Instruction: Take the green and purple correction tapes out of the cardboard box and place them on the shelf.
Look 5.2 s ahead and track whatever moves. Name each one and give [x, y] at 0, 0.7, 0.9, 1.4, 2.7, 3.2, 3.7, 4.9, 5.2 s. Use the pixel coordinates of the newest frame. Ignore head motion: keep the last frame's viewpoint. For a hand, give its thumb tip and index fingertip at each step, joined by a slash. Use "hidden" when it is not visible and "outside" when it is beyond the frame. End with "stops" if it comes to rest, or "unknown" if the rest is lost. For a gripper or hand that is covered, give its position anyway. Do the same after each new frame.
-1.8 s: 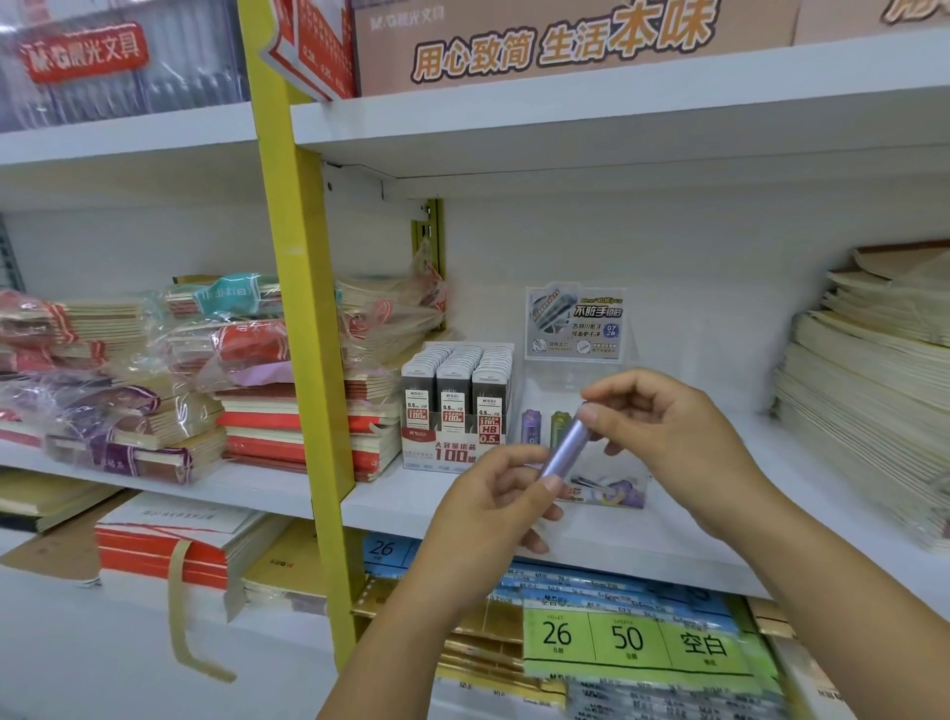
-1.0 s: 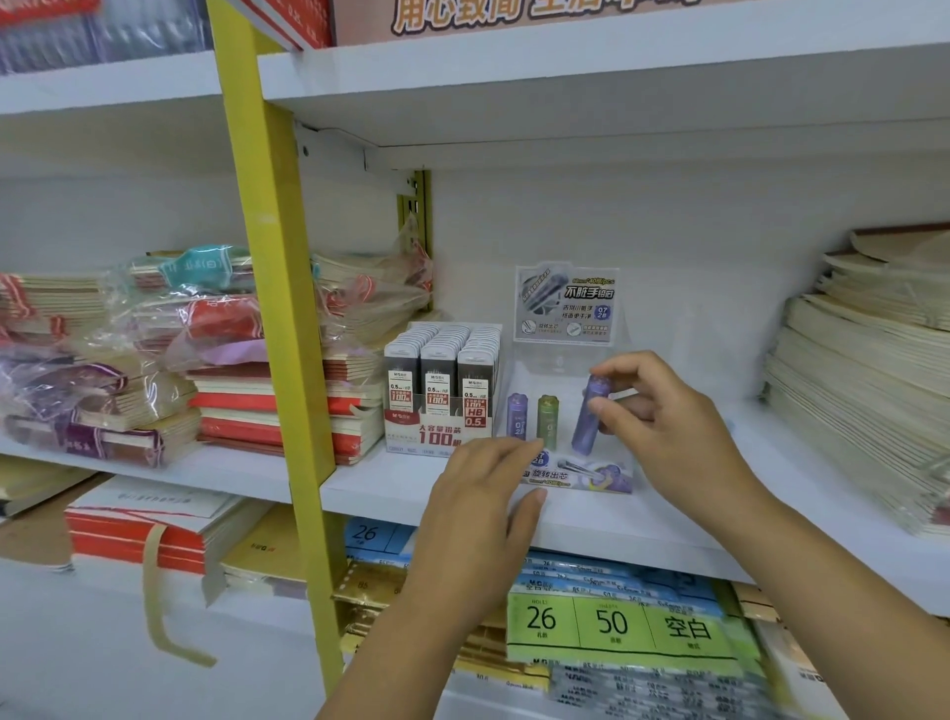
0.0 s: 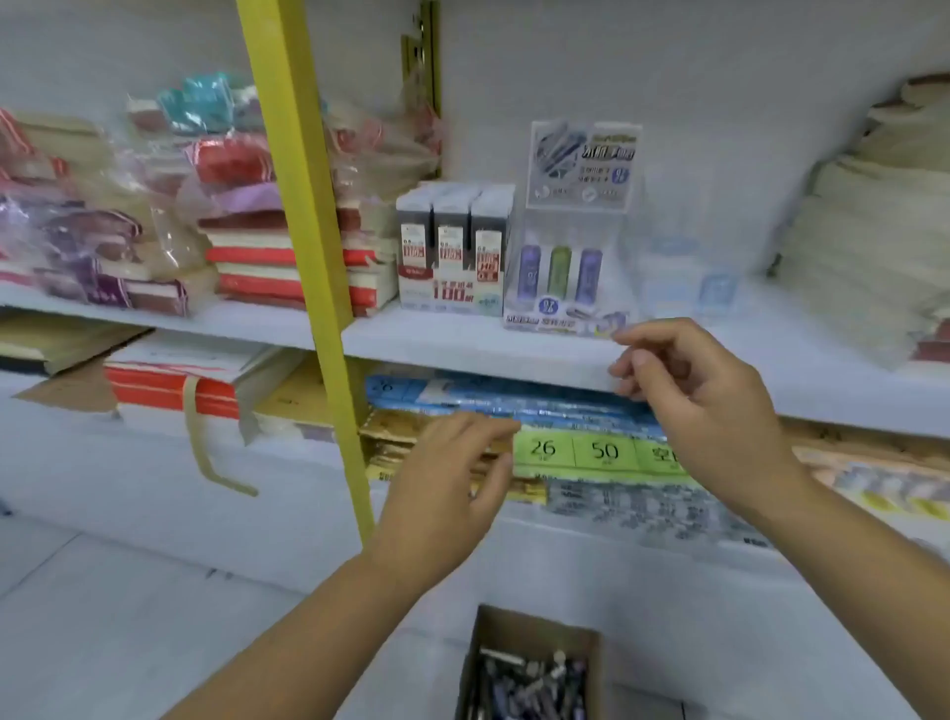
green correction tape: hidden hidden hidden hidden [622, 334] [607, 294] [591, 271] [622, 272] [620, 269]
purple correction tape: hidden hidden hidden hidden [568, 356] [538, 261] [525, 269] [529, 268] [552, 270]
green correction tape: hidden hidden hidden hidden [549, 352] [514, 258] [502, 264] [511, 272] [527, 272]
purple correction tape: hidden hidden hidden hidden [527, 348] [499, 266] [487, 272] [495, 281] [501, 276]
left hand: [505, 455]/[517, 425] outside/[463, 713] outside/[461, 710] outside/[460, 708] [604, 386]/[601, 378] [569, 278]/[558, 284] [549, 278]/[541, 284] [537, 286]/[541, 281] [563, 285]/[563, 284]
right hand: [633, 354]/[617, 342] outside/[509, 714] outside/[507, 715] outside/[468, 699] [576, 331]/[572, 313] [566, 305]/[588, 283] [617, 258]/[624, 239] [626, 282]/[606, 250] [589, 237]/[576, 204]

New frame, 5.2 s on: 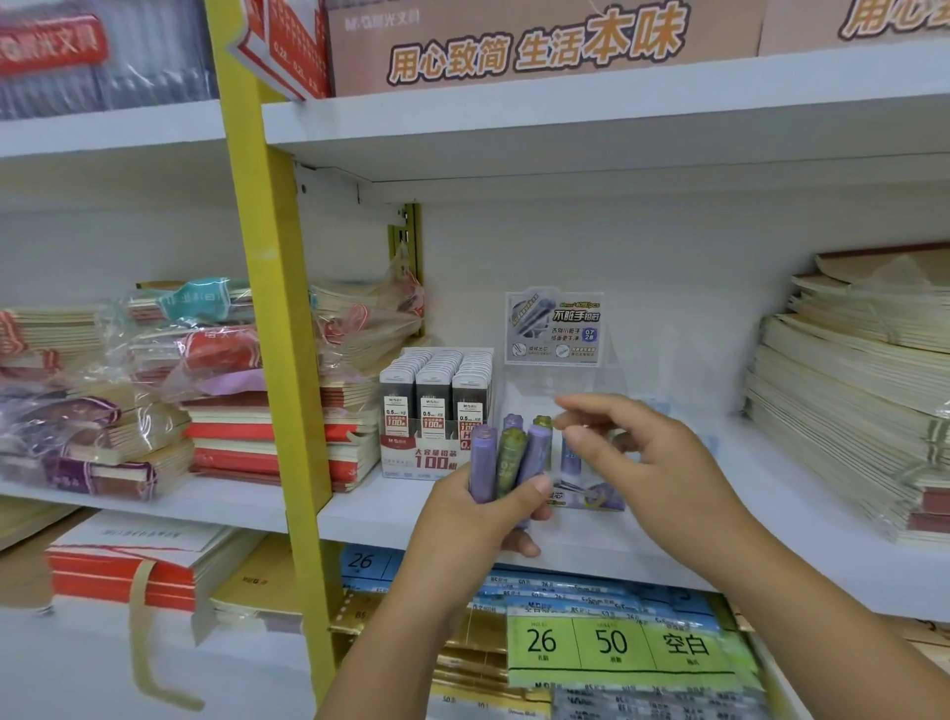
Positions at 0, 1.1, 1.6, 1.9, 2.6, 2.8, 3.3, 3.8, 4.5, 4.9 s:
purple correction tape: [534, 457] [521, 389] [530, 454] [557, 492] [533, 372] [518, 401] [512, 411] stops
green correction tape: [509, 459] [462, 439] [456, 420] [480, 439] [470, 432] [468, 436] [468, 437] [537, 447] [541, 395] [540, 402]
purple correction tape: [484, 463] [444, 453] [436, 430] [453, 446] [451, 448] [451, 452] [445, 452] [475, 464] [476, 454] [469, 452]
left hand: [546, 472]/[547, 469] [479, 445]/[489, 449] [495, 426]/[498, 428] [521, 455]/[518, 446] [478, 442]/[484, 436] [478, 446]/[485, 437] [477, 443]/[483, 437] [521, 472]/[524, 457] [493, 456]/[505, 451] [489, 456]/[496, 453]
right hand: [566, 430]/[551, 399] [527, 368]/[527, 355] [527, 422]/[511, 398] [528, 469]/[530, 459] [542, 354]/[535, 339] [516, 398]/[508, 377] [516, 382]/[499, 391] [549, 433]/[543, 397] [548, 387]/[542, 364] [546, 405]/[537, 387]

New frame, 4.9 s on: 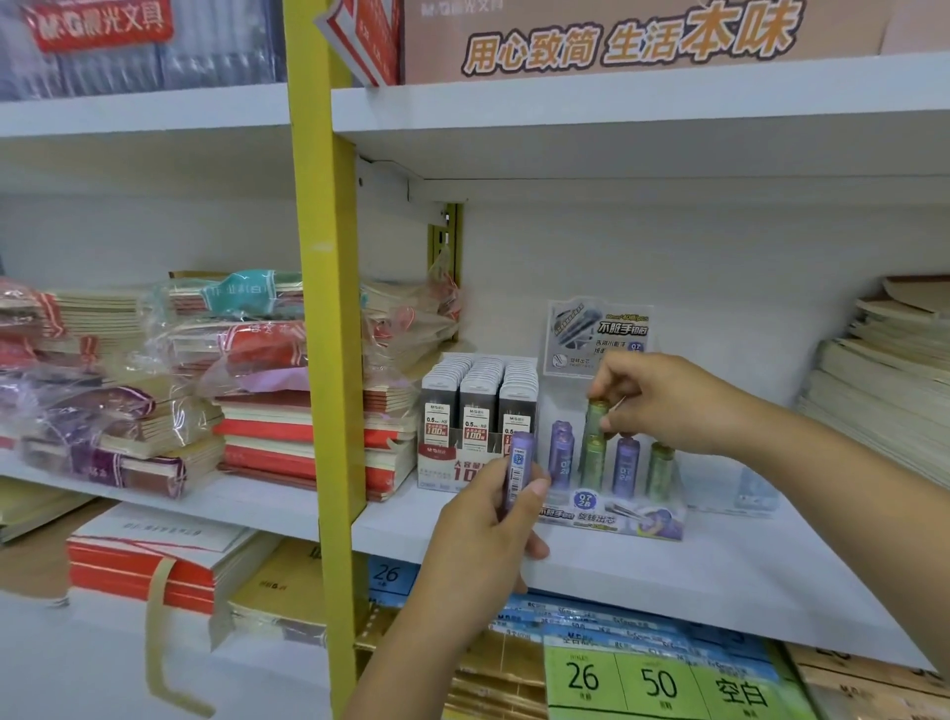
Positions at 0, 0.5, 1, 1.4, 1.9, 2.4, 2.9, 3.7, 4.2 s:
purple correction tape: [520, 469] [550, 460] [605, 448] [638, 409] [621, 431] hidden hidden hidden hidden
left hand: [541, 475]/[549, 472] [558, 468]/[580, 456] [577, 471]/[592, 456] [582, 508]/[581, 468] [577, 511]/[580, 473] [566, 681]/[574, 645] outside outside outside
right hand: [597, 423]/[590, 403] [583, 416]/[556, 392] [607, 429]/[609, 407] [636, 399]/[628, 379] [625, 422]/[606, 416] [683, 521]/[653, 507] outside outside outside

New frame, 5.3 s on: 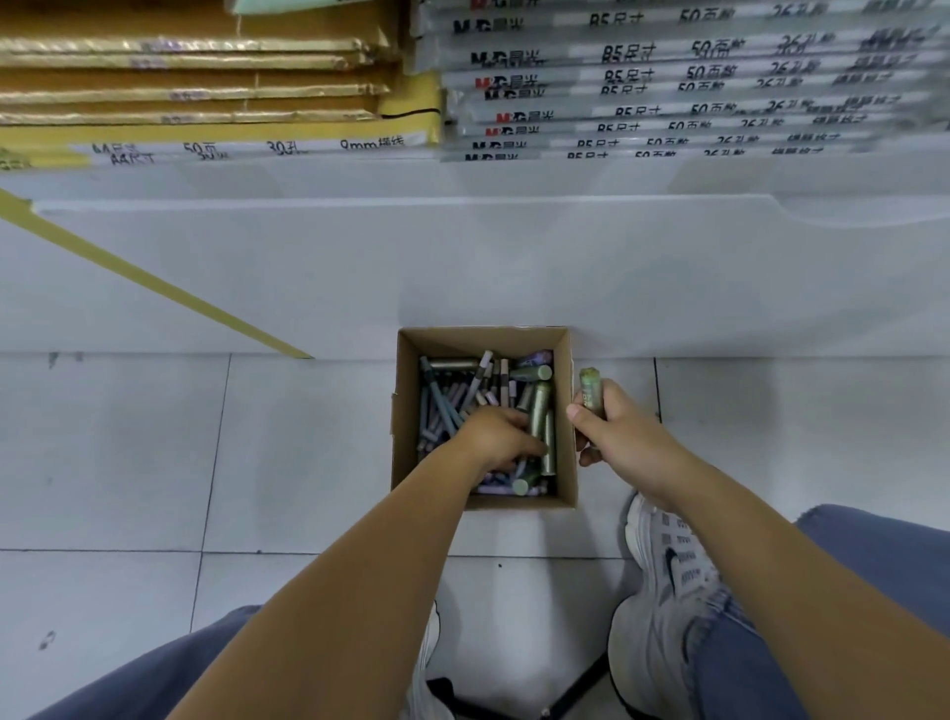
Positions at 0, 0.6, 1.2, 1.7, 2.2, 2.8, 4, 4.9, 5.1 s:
green correction tape: [591, 393] [591, 393] [591, 394] [597, 372] [599, 20] hidden hidden hidden hidden
green correction tape: hidden hidden [528, 382] [519, 365] outside hidden hidden hidden hidden
green correction tape: hidden hidden hidden [501, 396] [407, 251] hidden hidden hidden hidden
green correction tape: [539, 410] [531, 397] [514, 365] [481, 369] [257, 67] hidden hidden hidden hidden
left hand: [544, 447]/[541, 432] [547, 424]/[544, 410] [542, 367]/[535, 363] [525, 395]/[521, 364] [472, 184]/outside unknown
right hand: [566, 401]/[566, 405] [568, 402]/[564, 404] [566, 402]/[563, 405] [575, 356]/[559, 362] unknown

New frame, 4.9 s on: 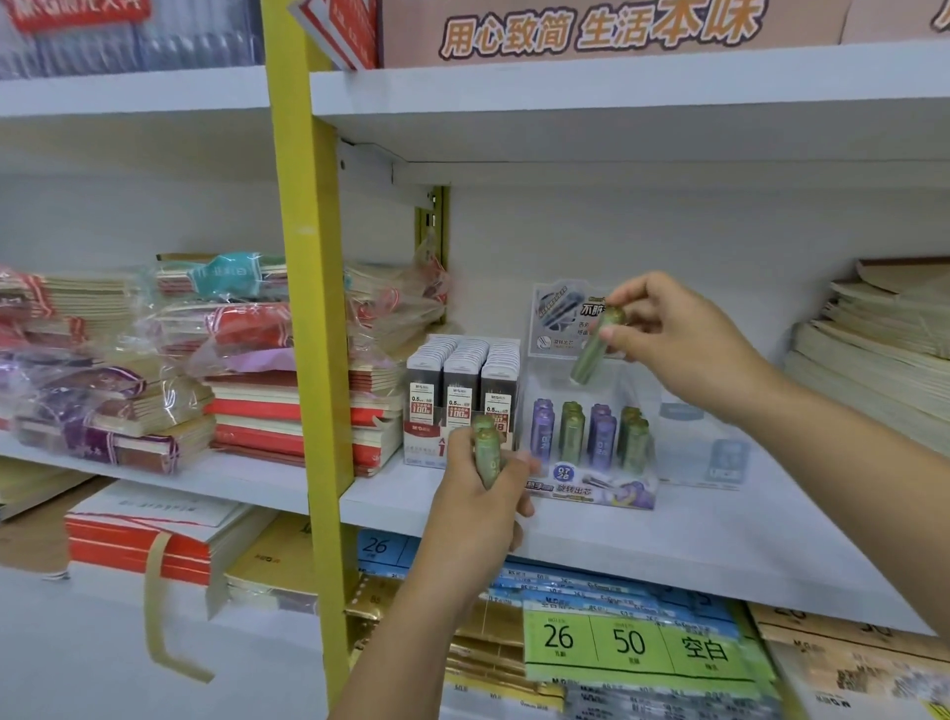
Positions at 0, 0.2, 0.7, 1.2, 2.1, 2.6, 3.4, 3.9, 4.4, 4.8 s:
green correction tape: [595, 347] [576, 377] [570, 390] [570, 393] stops
green correction tape: [482, 426] [506, 436] [501, 442] [507, 446] [628, 368] [625, 389] [626, 404] stops
green correction tape: [488, 457] [490, 458] [482, 459] [476, 457] [513, 442] [511, 446] [510, 442] [558, 391] [568, 385] [568, 388]
left hand: [523, 448]/[520, 439] [526, 439]/[532, 432] [524, 443]/[522, 426] [533, 455]/[535, 442] [524, 445]/[513, 443] [521, 447]/[520, 450] [519, 449]/[521, 441] [552, 462]/[543, 429] [545, 484]/[549, 453] [544, 484]/[550, 454]
right hand: [595, 329]/[606, 308] [576, 369]/[578, 350] [565, 396]/[567, 382] [542, 404]/[522, 397] [626, 343]/[631, 329] [615, 387]/[612, 375] [606, 369]/[591, 368] [575, 352]/[564, 338] [564, 370]/[565, 359] [565, 378]/[566, 369]

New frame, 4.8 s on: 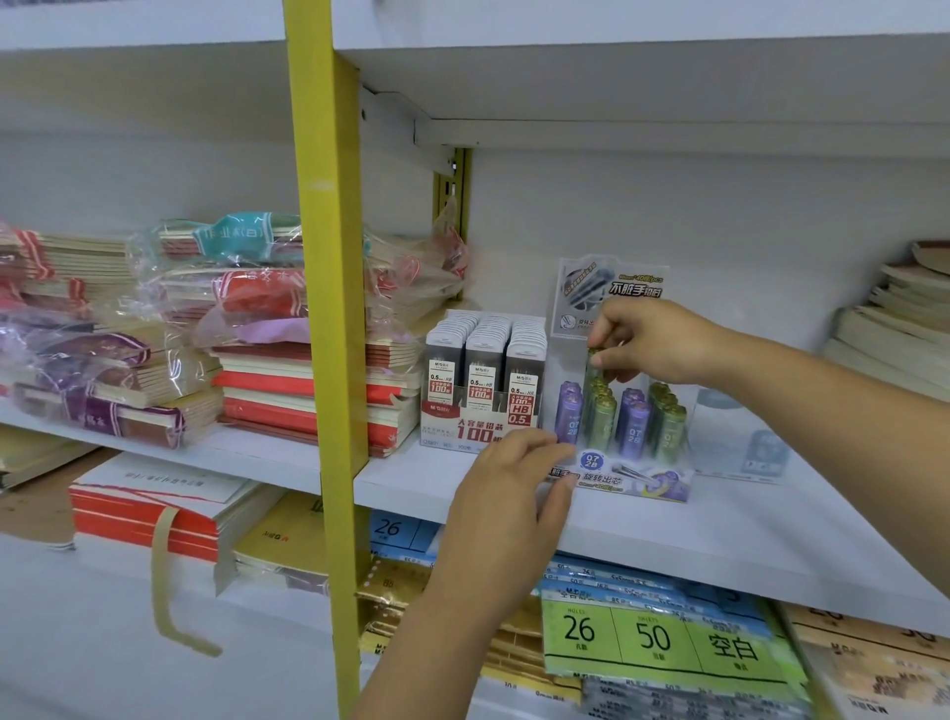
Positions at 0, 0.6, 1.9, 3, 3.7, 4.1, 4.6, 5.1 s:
green correction tape: [595, 371] [620, 393] hidden hidden hidden hidden hidden hidden
left hand: [571, 472]/[577, 440] [566, 584]/[580, 557] outside outside outside outside outside outside
right hand: [593, 359]/[594, 350] [686, 405]/[659, 403] outside outside outside outside outside outside

